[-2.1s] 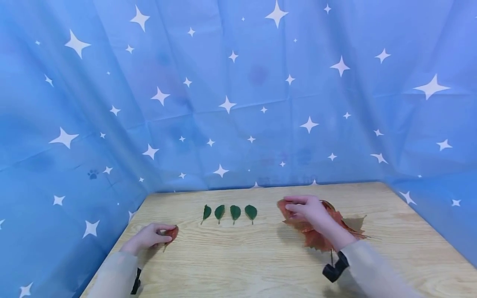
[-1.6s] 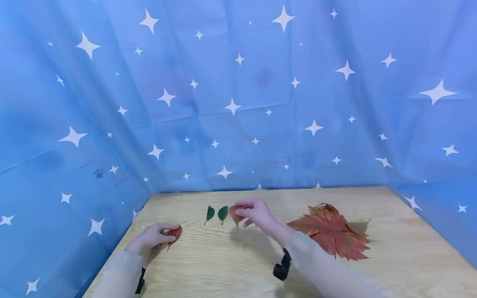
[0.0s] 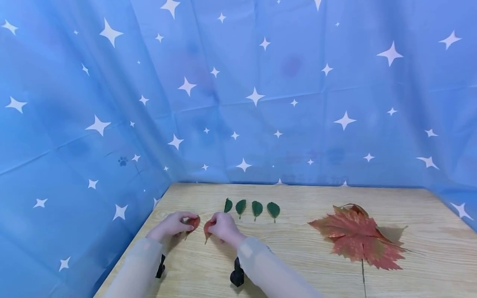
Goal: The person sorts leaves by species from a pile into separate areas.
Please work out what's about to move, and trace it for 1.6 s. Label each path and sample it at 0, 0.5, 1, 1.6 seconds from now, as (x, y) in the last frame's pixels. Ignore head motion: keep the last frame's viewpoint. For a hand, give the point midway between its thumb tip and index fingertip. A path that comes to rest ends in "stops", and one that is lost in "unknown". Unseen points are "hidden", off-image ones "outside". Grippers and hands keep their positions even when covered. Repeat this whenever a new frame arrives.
left hand: (201, 223) (200, 221) (201, 217) (201, 211)

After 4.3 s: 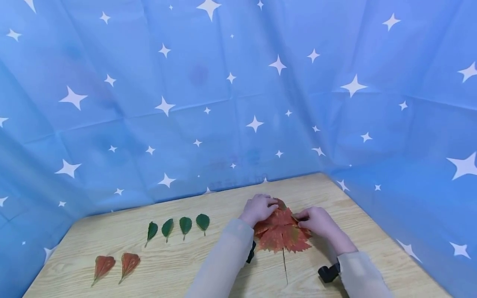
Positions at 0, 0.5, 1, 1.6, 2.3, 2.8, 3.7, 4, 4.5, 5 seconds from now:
small red-green leaf: (279, 204) (278, 209) (277, 208) (271, 206) (262, 198) (227, 211) (161, 237) (155, 251) (158, 254) (158, 254)
small red-brown leaf: (300, 219) (301, 219) (302, 218) (301, 207) (304, 217) stops
left hand: (283, 204) (282, 210) (284, 207) (282, 203) (273, 194) (238, 205) (172, 233) (164, 245) (166, 251) (167, 255)
right hand: (303, 221) (304, 223) (304, 218) (307, 201) (308, 210) stops

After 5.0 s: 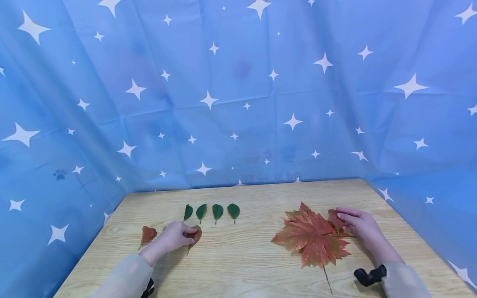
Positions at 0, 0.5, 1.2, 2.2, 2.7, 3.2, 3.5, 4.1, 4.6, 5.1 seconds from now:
small red-brown leaf: (336, 219) (319, 203) (241, 216) (213, 238) stops
large red-orange maple leaf: (295, 233) (295, 233) (295, 233) (295, 233) (295, 233) (295, 233) (295, 233) (295, 233) (295, 233) (315, 232)
left hand: (202, 237) (202, 237) (201, 238) (202, 237) (201, 237) (203, 236) (205, 225) (269, 216) (332, 233) (315, 228)
right hand: (342, 212) (325, 197) (246, 209) (217, 234) (218, 238) (216, 233) (222, 222) (308, 205) (355, 223) (347, 238)

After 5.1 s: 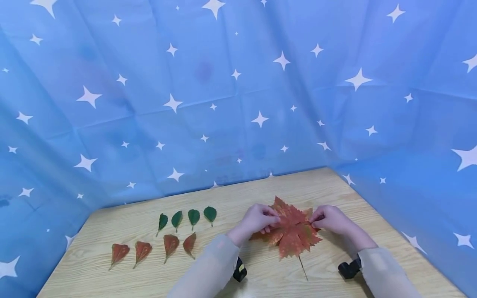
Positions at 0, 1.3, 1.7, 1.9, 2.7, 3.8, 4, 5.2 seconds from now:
large red maple leaf: (292, 232) (293, 225) (284, 217) (285, 217) (275, 212) (273, 207) (267, 188) (251, 212)
large red-orange maple leaf: (287, 223) (293, 203) (309, 192) (314, 195) stops
left hand: (287, 220) (289, 249) (269, 237) (270, 236) (269, 235) (276, 220) (273, 207) (261, 229)
right hand: (317, 225) (325, 212) (335, 208) (339, 212) (336, 215) stops

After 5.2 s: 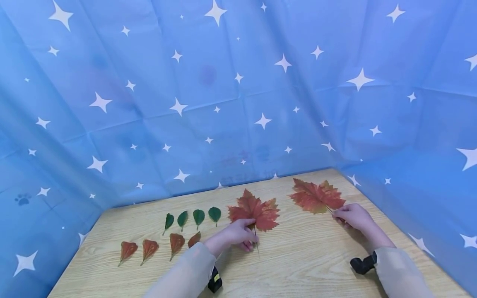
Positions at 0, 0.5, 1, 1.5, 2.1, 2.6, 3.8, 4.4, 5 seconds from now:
large red-orange maple leaf: (317, 196) (317, 196) (317, 197) (317, 197) (318, 196) (318, 196) (322, 196) (311, 192) (300, 199)
left hand: (263, 229) (264, 227) (263, 213) (256, 195) (262, 208) (262, 212) unknown
right hand: (342, 219) (342, 219) (338, 215) (336, 213) (337, 213) (337, 213) (334, 209) (325, 205) (313, 212)

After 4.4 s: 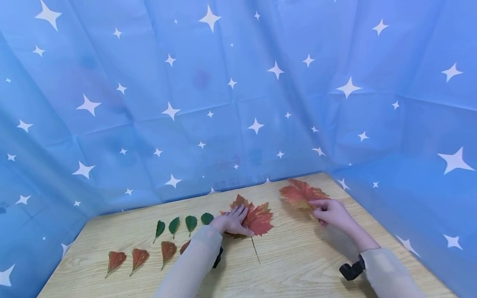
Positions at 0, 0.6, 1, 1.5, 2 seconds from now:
large red-orange maple leaf: (303, 195) (293, 203) stops
right hand: (317, 209) (306, 216) (308, 218) stops

